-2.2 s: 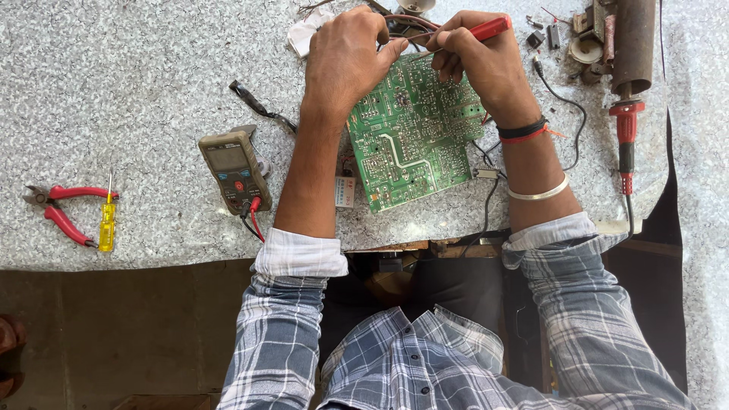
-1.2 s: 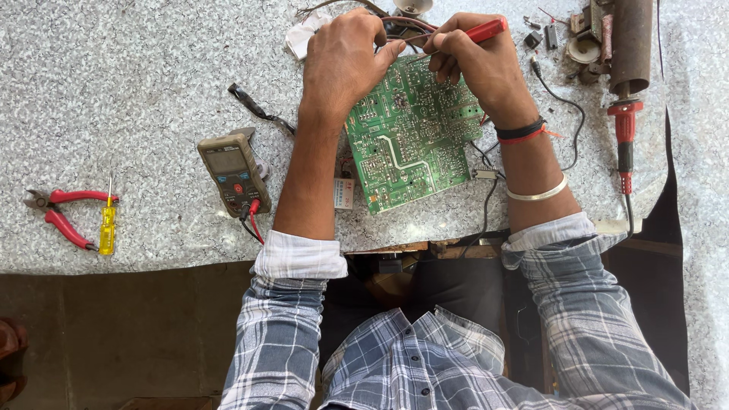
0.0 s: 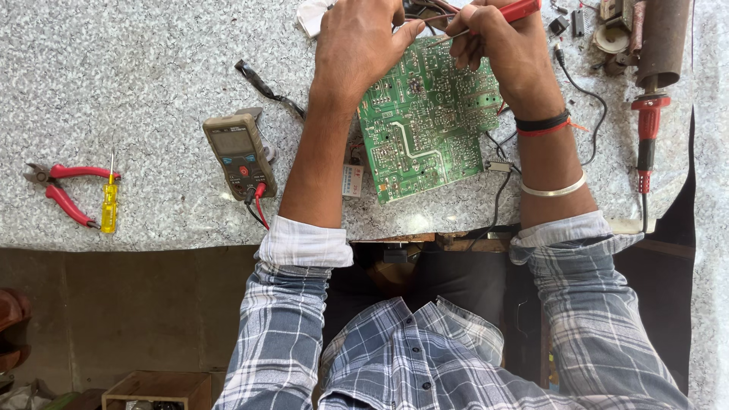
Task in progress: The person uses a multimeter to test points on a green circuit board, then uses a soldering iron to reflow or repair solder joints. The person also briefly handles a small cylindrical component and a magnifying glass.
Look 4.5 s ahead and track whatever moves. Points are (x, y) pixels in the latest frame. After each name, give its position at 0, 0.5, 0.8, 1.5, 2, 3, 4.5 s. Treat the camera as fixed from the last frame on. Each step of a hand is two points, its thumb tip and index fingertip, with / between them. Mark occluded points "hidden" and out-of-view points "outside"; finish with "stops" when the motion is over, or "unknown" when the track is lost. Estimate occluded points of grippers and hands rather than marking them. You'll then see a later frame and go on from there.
red-handled screwdriver: (494, 20) (506, 21) (502, 21) (458, 21) (491, 23) outside outside
green circuit board: (425, 116) (428, 120) (423, 127) (388, 138) (407, 138) (461, 140) (409, 96)
left hand: (424, 29)/(395, 28) (429, 25)/(398, 25) (423, 28)/(388, 24) (380, 27)/(348, 21) (406, 32)/(371, 26) outside outside
right hand: (475, 11)/(456, 30) (482, 6)/(463, 30) (475, 11)/(455, 36) (428, 8)/(409, 41) (464, 12)/(440, 41) outside outside

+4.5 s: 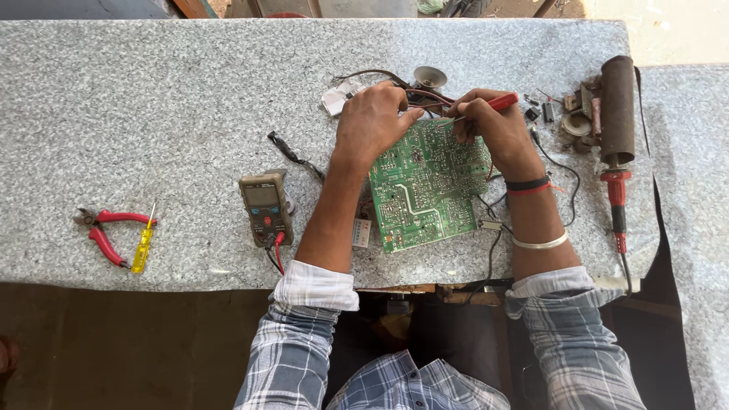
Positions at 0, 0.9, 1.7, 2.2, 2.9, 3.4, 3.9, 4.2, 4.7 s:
red-handled screwdriver: (484, 109) (453, 127) (448, 112) (470, 110) (459, 125) (461, 131) (463, 126) stops
green circuit board: (425, 182) (400, 199) (401, 181) (418, 180) (410, 191) (410, 196) (414, 190) stops
left hand: (423, 117)/(401, 112) (395, 132)/(372, 129) (399, 119)/(379, 115) (418, 117)/(396, 113) (407, 128)/(387, 124) (408, 134)/(387, 129) (411, 129)/(392, 125) stops
right hand: (467, 104)/(452, 116) (433, 123)/(421, 134) (434, 109)/(423, 119) (456, 107)/(443, 118) (442, 122)/(430, 131) (445, 127)/(431, 137) (448, 123)/(436, 132) stops

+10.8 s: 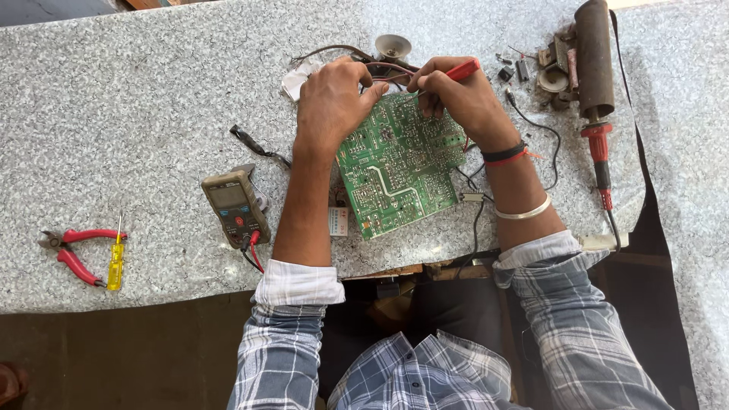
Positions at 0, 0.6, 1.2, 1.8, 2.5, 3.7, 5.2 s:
red-handled screwdriver: (444, 79) (437, 93) outside outside outside outside (444, 17)
green circuit board: (398, 161) (392, 172) (340, 242) (329, 297) (326, 293) (319, 289) hidden
left hand: (386, 90)/(365, 89) (381, 103)/(359, 102) (317, 176)/(297, 168) (305, 236)/(289, 222) (296, 228)/(277, 215) (304, 260)/(281, 220) unknown
right hand: (424, 78)/(413, 90) (419, 92)/(406, 103) outside/(558, 391) outside outside outside/(496, 403) (437, 5)/(427, 17)

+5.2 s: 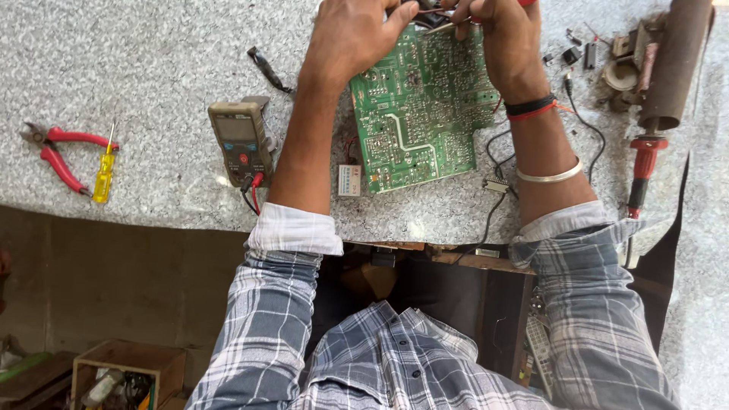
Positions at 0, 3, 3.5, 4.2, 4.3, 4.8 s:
red-handled screwdriver: (484, 16) (428, 38) (422, 38) stops
right hand: (480, 2)/(468, 11) (418, 36)/(398, 39) (409, 39)/(390, 43) stops

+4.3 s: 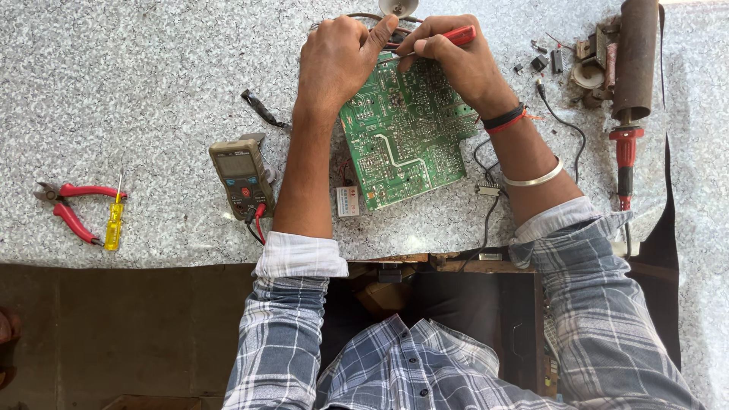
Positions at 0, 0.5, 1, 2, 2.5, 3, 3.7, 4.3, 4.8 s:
red-handled screwdriver: (435, 44) (435, 49) (442, 44) (445, 39) (444, 53) (437, 49) (448, 62) (438, 56) (445, 41)
left hand: (395, 25)/(363, 67) (394, 28)/(363, 70) (399, 20)/(367, 64) (395, 27)/(376, 35) unknown
right hand: (423, 47)/(403, 52) (423, 51)/(405, 56) (429, 47)/(410, 52) (440, 32)/(431, 48) (446, 37)/(440, 58) (441, 36)/(428, 51) (451, 41)/(435, 59) (439, 31)/(434, 55) (433, 45)/(421, 55)

